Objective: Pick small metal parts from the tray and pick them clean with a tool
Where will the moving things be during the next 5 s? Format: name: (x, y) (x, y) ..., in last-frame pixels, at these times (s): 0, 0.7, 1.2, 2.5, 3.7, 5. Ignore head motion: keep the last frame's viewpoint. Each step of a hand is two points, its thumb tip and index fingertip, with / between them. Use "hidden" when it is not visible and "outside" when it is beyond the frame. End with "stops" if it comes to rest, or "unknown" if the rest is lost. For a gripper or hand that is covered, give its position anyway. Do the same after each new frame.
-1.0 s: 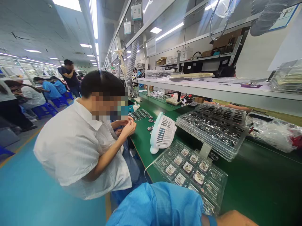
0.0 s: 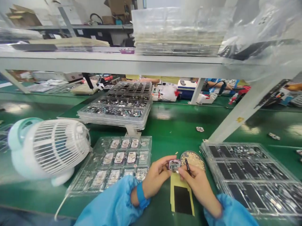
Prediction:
black tweezers: (188, 166) (189, 167) (188, 166) (187, 166) (186, 173) (211, 192)
small purple watch case: (174, 165) (182, 165) (182, 165) (185, 172) (183, 169) (175, 137)
left hand: (174, 172)/(177, 158) (176, 173)/(176, 158) (176, 171)/(178, 159) (179, 170)/(181, 168) (173, 170)/(178, 166) (166, 135)/(167, 132)
right hand: (178, 168)/(180, 176) (180, 167)/(181, 174) (180, 166)/(181, 175) (176, 166)/(181, 171) (179, 172)/(178, 170) (203, 189)/(200, 190)

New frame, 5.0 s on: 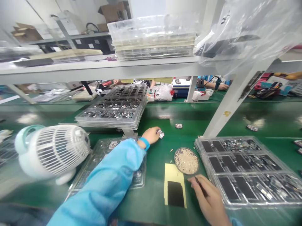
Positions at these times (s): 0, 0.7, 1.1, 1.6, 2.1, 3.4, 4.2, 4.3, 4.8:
black tweezers: (200, 185) (203, 180) (193, 167) (191, 170) (191, 172) (203, 178) (193, 176) stops
small purple watch case: (161, 134) (153, 132) stops
small purple watch case: (179, 126) (174, 139) (171, 171) (172, 171) (172, 173) (171, 173) (170, 172) stops
left hand: (160, 134)/(161, 131) (182, 139)/(178, 135) (171, 172)/(175, 164) (169, 174)/(176, 164) (169, 173)/(176, 165) (170, 173)/(176, 168) stops
right hand: (193, 182)/(190, 184) (197, 181)/(193, 185) (185, 168)/(183, 167) (183, 171)/(181, 168) (184, 171)/(181, 171) (193, 178)/(191, 179) (184, 176)/(180, 173) stops

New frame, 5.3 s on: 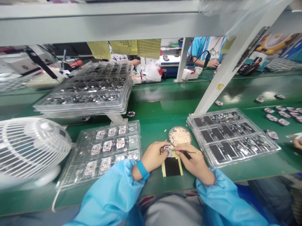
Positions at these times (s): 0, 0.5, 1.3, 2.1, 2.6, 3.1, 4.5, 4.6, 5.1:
black tweezers: (186, 151) (202, 158) (227, 111) (180, 141) (181, 141) (180, 140) (184, 144) (182, 147) (179, 149)
small purple watch case: (168, 151) (171, 150) (169, 150) (169, 142) (170, 142) (171, 143) (169, 147) (168, 148) (166, 149)
left hand: (165, 151)/(172, 145) (168, 145)/(171, 142) (170, 144)/(168, 144) (169, 149)/(169, 136) (170, 148)/(170, 138) (172, 149)/(171, 138) (168, 150)/(173, 145) stops
right hand: (178, 152)/(175, 150) (200, 157)/(194, 163) (219, 115)/(221, 115) (172, 144)/(175, 149) (172, 143)/(176, 149) (173, 145)/(174, 141) (175, 146)/(175, 145) (175, 148)/(174, 147) (173, 149)/(171, 148)

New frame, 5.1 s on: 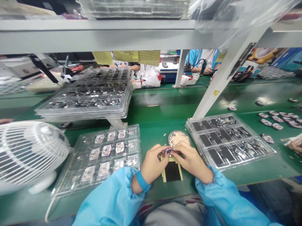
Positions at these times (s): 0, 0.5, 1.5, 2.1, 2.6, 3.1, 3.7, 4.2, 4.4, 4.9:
black tweezers: (178, 153) (185, 146) (188, 152) (192, 153) (190, 158) (189, 158) (191, 162) (235, 120) (227, 118) (188, 152)
small purple watch case: (167, 152) (148, 118) (142, 117) stops
small purple watch case: hidden hidden (139, 146) (168, 163) (169, 162) (169, 162) (167, 162) (164, 158) (163, 156) (164, 152)
left hand: (167, 154)/(172, 149) (150, 117)/(150, 114) (141, 146)/(142, 141) (168, 160)/(172, 156) (168, 160)/(171, 156) (168, 160)/(172, 156) (167, 161)/(171, 155) (167, 154)/(164, 153) (166, 152)/(164, 151) (161, 153)/(165, 146)
right hand: (173, 154)/(171, 153) (182, 146)/(180, 147) (181, 156)/(181, 154) (184, 156)/(184, 156) (182, 160)/(181, 159) (181, 160)/(179, 158) (182, 164)/(181, 165) (228, 122)/(227, 122) (221, 120)/(225, 121) (179, 155)/(180, 156)

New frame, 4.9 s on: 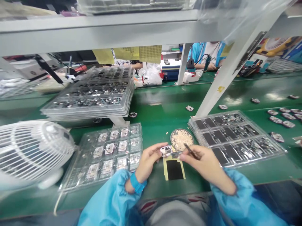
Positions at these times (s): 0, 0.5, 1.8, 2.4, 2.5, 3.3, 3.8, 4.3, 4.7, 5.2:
black tweezers: (191, 151) (180, 147) (178, 149) (179, 148) (179, 149) (179, 156) (188, 144) (195, 151) (193, 152) (195, 154)
small purple watch case: (166, 151) (167, 151) (171, 154) (171, 154) (171, 155) (168, 156) (159, 120) (147, 112) stops
small purple watch case: (189, 108) (189, 108) (189, 108) (189, 108) (189, 108) (189, 108) (189, 108) (180, 109) (171, 146) (170, 157)
small circuit board: (176, 154) (169, 152) (172, 154) hidden hidden hidden hidden hidden hidden hidden
left hand: (163, 151)/(168, 144) (165, 159)/(170, 145) (174, 159)/(175, 148) (171, 157)/(172, 152) (171, 157)/(173, 154) (167, 157)/(171, 155) (156, 121)/(157, 118) (183, 112)/(178, 109) (177, 153)/(175, 142) (171, 156)/(174, 153)
right hand: (181, 153)/(183, 155) (171, 152)/(174, 157) (169, 154)/(171, 152) (170, 153)/(173, 155) (170, 153)/(174, 156) (173, 157)/(171, 156) (186, 143)/(183, 140) (190, 153)/(190, 159) (185, 155)/(184, 155) (186, 157)/(186, 156)

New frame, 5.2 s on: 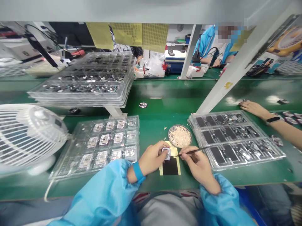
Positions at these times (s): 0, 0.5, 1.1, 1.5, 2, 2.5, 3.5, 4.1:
black tweezers: (193, 151) (194, 150) (193, 150) (190, 150) (190, 156) (186, 156) (186, 154) (244, 118)
small purple watch case: (166, 153) (168, 151) (168, 151) (167, 151) (168, 151) (168, 152) (167, 153) (172, 156)
right hand: (183, 153)/(182, 153) (183, 152)/(183, 151) (182, 152)/(182, 151) (179, 151)/(178, 150) (180, 155)/(177, 153) (181, 156)/(179, 154) (180, 155)/(178, 153) (234, 120)/(232, 121)

